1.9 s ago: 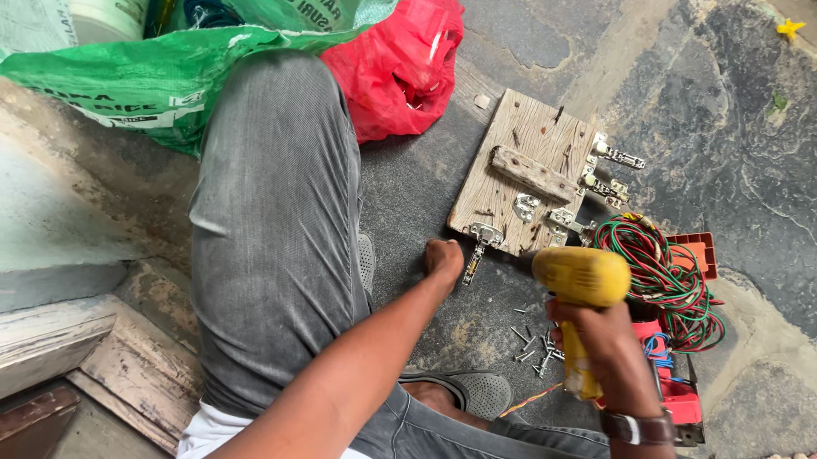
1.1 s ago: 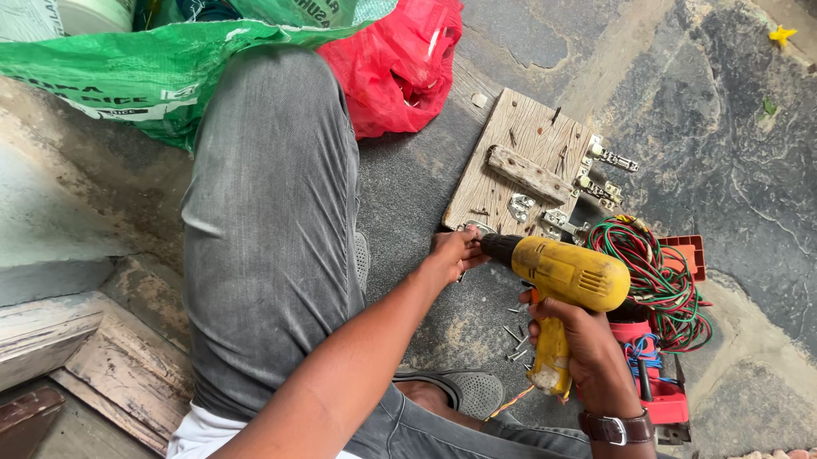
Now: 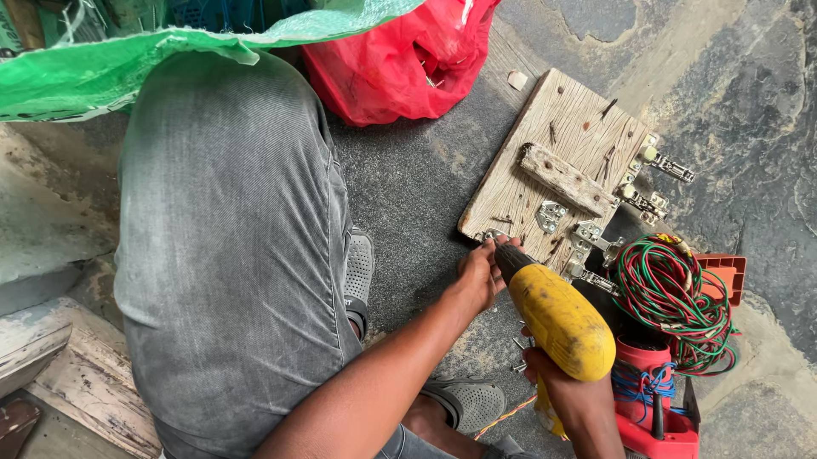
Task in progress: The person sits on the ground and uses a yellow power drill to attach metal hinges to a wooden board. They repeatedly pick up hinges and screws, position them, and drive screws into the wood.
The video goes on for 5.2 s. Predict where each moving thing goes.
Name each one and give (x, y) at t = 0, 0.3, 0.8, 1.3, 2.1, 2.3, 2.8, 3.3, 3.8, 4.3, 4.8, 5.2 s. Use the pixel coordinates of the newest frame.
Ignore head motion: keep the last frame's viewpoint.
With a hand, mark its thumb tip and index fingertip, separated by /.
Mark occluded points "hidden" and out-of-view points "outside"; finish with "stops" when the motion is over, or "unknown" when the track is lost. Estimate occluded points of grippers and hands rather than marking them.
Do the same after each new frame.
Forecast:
yellow power drill: (558, 324) (567, 316) (574, 295) (587, 290) (556, 271) (559, 275) (553, 277) (552, 276) (559, 287) (660, 325) (800, 416) (802, 437)
metal hinge with brass damper: (489, 244) (492, 245) (492, 247) (485, 260) (485, 260) (485, 260) (485, 260) (485, 260) (485, 260) (485, 260) (477, 261) (493, 280)
left hand: (486, 244)/(503, 239) (493, 244)/(509, 243) (494, 242)/(503, 248) (593, 223)/(591, 206) (653, 285)/(618, 292) (650, 284)/(618, 292) (641, 283)/(614, 289) (641, 294)/(610, 297) (646, 309)/(614, 306) (469, 205)/(458, 215) (472, 279)/(456, 272) (472, 296)/(445, 282)
right hand: (527, 355)/(528, 330) (537, 346)/(541, 319) (547, 327)/(549, 291) (551, 318)/(553, 292) (568, 303)/(574, 300) (569, 303)/(571, 302) (565, 309)/(570, 303) (557, 313)/(567, 303) (552, 300)/(569, 288) (620, 345)/(622, 318) (749, 414)/(766, 383) (741, 431)/(762, 401)

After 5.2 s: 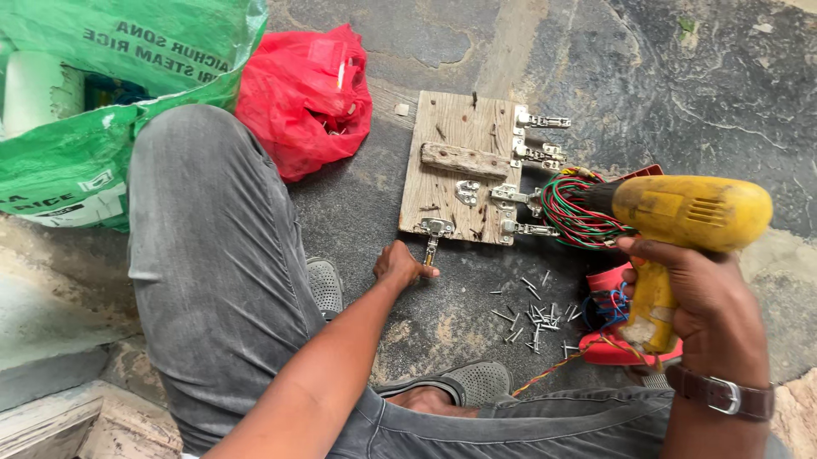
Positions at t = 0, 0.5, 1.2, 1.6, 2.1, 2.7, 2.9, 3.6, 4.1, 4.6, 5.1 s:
yellow power drill: (673, 229) (653, 232) (645, 238) (625, 240) (654, 240) (709, 244) (717, 242) (664, 230) (669, 233) (684, 227) (710, 232)
metal hinge with brass damper: (431, 242) (432, 239) (432, 232) (433, 234) (433, 236) (437, 232) (442, 232) (441, 233) (429, 242) (456, 239) (518, 247)
bundle of red and green wire: (581, 210) (581, 210) (581, 210) (581, 210) (581, 210) (581, 210) (581, 210) (581, 210) (627, 188) (647, 179) (647, 179)
left hand: (435, 273)/(408, 270) (443, 268)/(421, 272) (439, 261)/(415, 243) (430, 262)/(422, 274) (432, 270)/(421, 274) (427, 267)/(419, 268) (420, 255)/(418, 254) (465, 159)/(466, 146) (456, 176)/(456, 151) (472, 167)/(470, 142) (476, 175)/(459, 157)
right hand: (626, 247)/(641, 222) (612, 252)/(621, 223) (606, 263)/(618, 245) (588, 262)/(598, 254) (617, 267)/(631, 256) (658, 259)/(674, 236) (666, 259)/(681, 237) (629, 248)/(636, 242) (634, 233)/(642, 230) (647, 228)/(657, 222) (670, 231)/(681, 230)

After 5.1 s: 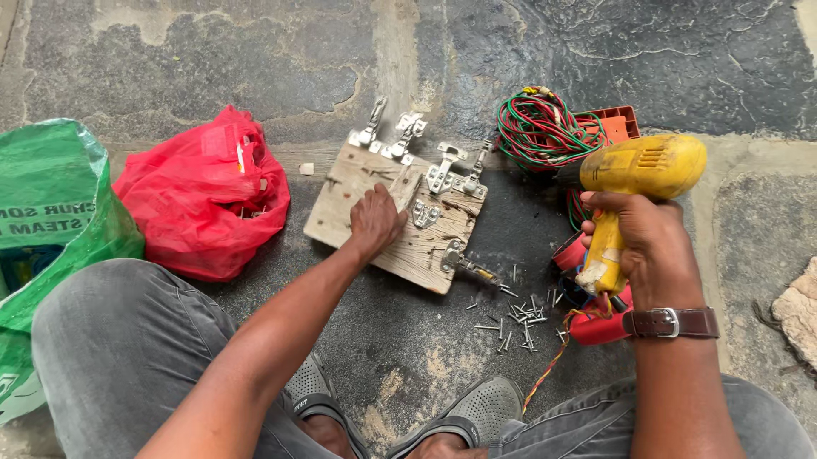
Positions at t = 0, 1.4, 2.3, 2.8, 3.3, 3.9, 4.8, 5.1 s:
yellow power drill: (625, 182) (401, 292) (395, 286) (420, 281) (460, 264) (457, 283) stops
metal hinge with brass damper: (468, 265) hidden hidden hidden (496, 242) stops
red plastic bag: (204, 195) (204, 195) (204, 195) (204, 195) (248, 196) (250, 207) stops
left hand: (405, 211)/(382, 201) (354, 32)/(339, 21) (330, 10)/(324, 1) (303, 88)/(304, 75) (261, 213)/(260, 213) (215, 174)/(208, 166) (238, 172)/(233, 176) (235, 178)/(232, 182)
right hand: (586, 200)/(600, 190) (426, 291)/(433, 279) (422, 293)/(430, 284) (440, 286)/(453, 282) (462, 304)/(471, 289) (465, 320)/(469, 276) stops

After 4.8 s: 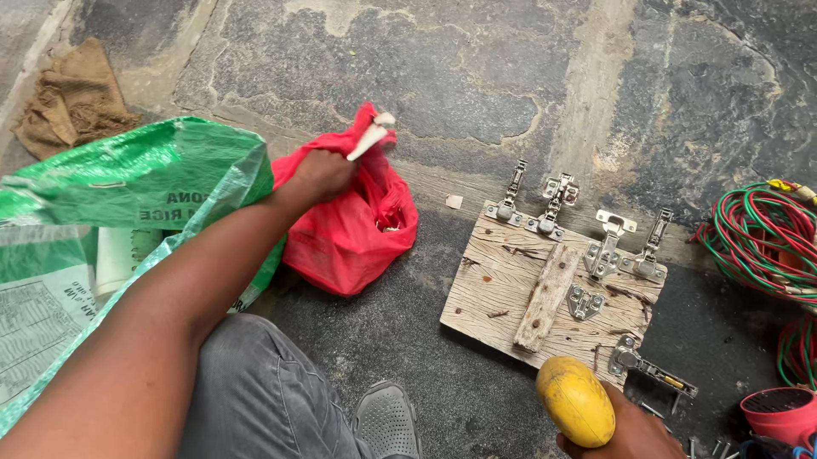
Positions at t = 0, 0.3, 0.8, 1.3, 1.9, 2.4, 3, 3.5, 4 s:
yellow power drill: (574, 402) (574, 399) (580, 382) (574, 416) outside outside stops
silver metal hinge: hidden hidden hidden (488, 213) (498, 290) (521, 356) (548, 409) (549, 422) (553, 452)
red plastic bag: (345, 214) (347, 212) (342, 202) (322, 205) stops
left hand: (349, 176)/(343, 177) (344, 179)/(341, 181) (358, 174)/(349, 169) (470, 205)/(474, 187) (504, 289)/(516, 247) (544, 340)/(549, 310) (525, 377)/(535, 351) (549, 371)/(538, 373) (541, 404)/(529, 393)
right hand: (560, 439)/(581, 378) (560, 436)/(582, 378) (561, 421)/(587, 377) (551, 411)/(564, 380) (527, 449)/(528, 395) (566, 396)/(569, 377) (559, 407)/(565, 343) (556, 421)/(557, 360) (562, 444)/(553, 388)

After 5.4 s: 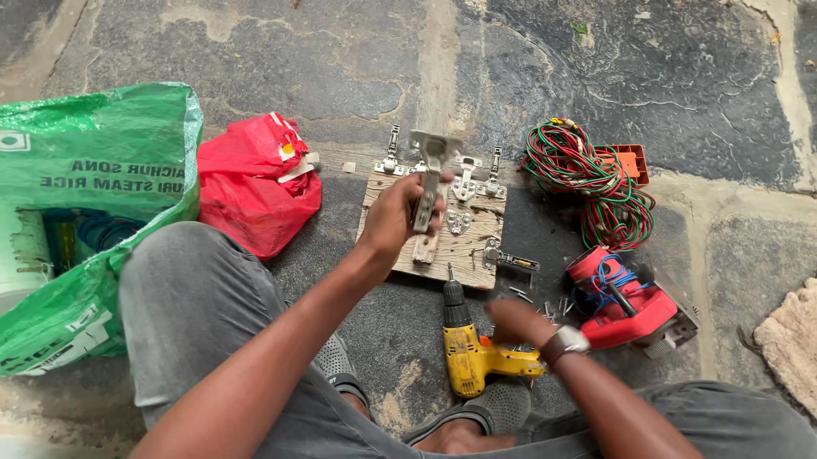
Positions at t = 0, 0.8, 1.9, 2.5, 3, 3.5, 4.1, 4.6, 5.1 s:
yellow power drill: (472, 354) (453, 361) (809, 294) outside outside (720, 314) (534, 358) (479, 329) (464, 319)
silver metal hinge: (430, 179) (409, 183) (439, 287) stops
metal screw: hidden hidden hidden hidden (526, 285) (497, 266) (462, 254) (460, 265) (467, 271)
left hand: (415, 181)/(449, 185) (424, 206)/(401, 193) (463, 307)/(445, 284) (534, 314)/(532, 309) (534, 314)/(530, 311) (490, 268)/(495, 268) (451, 248)/(465, 249) (456, 264)/(472, 261) (465, 274)/(477, 265)
right hand: (498, 333)/(491, 319) (483, 363)/(483, 344) (777, 334)/outside (747, 334)/(775, 294) (696, 321)/(715, 282) (623, 318)/(604, 302) (553, 346)/(539, 319) (516, 341)/(511, 324) (513, 339)/(507, 324)

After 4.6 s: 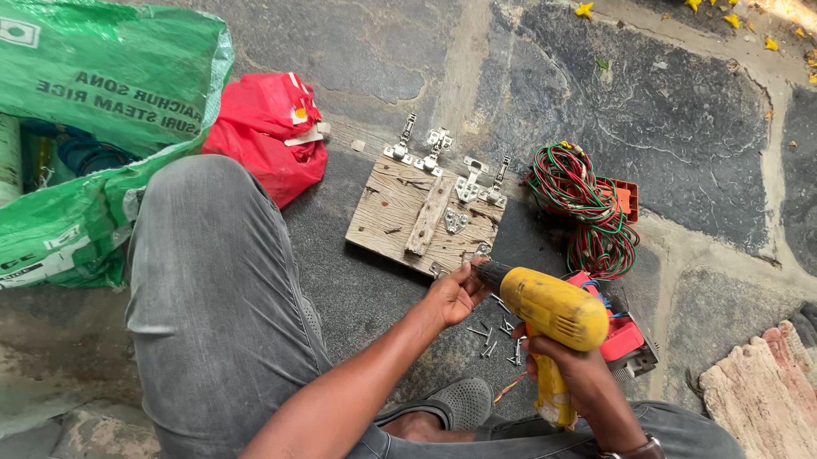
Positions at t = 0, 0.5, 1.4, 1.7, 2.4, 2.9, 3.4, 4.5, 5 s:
yellow power drill: (551, 316) (544, 314) (473, 347) (538, 341) (588, 328) (589, 328) (597, 324) (588, 334) (604, 336)
silver metal hinge: (439, 272) (439, 272) (450, 283) (454, 281) (464, 289) (474, 289) (482, 305) hidden hidden
metal screw: (468, 263) (471, 270) hidden hidden hidden hidden hidden (485, 289) (486, 289)
left hand: (465, 261)/(481, 261) (468, 272)/(482, 266) (444, 295)/(451, 297) (425, 279)/(430, 285) (458, 316)/(450, 300) (463, 305)/(447, 298) (413, 317)/(414, 320) (475, 288)/(483, 286) (475, 289)/(482, 286)
right hand: (528, 342)/(522, 325) (522, 340)/(515, 326) (473, 379)/(483, 339) (523, 379)/(530, 352) (565, 355)/(563, 332) (566, 354)/(563, 333) (573, 350)/(571, 327) (569, 359)/(554, 335) (585, 366)/(563, 347)

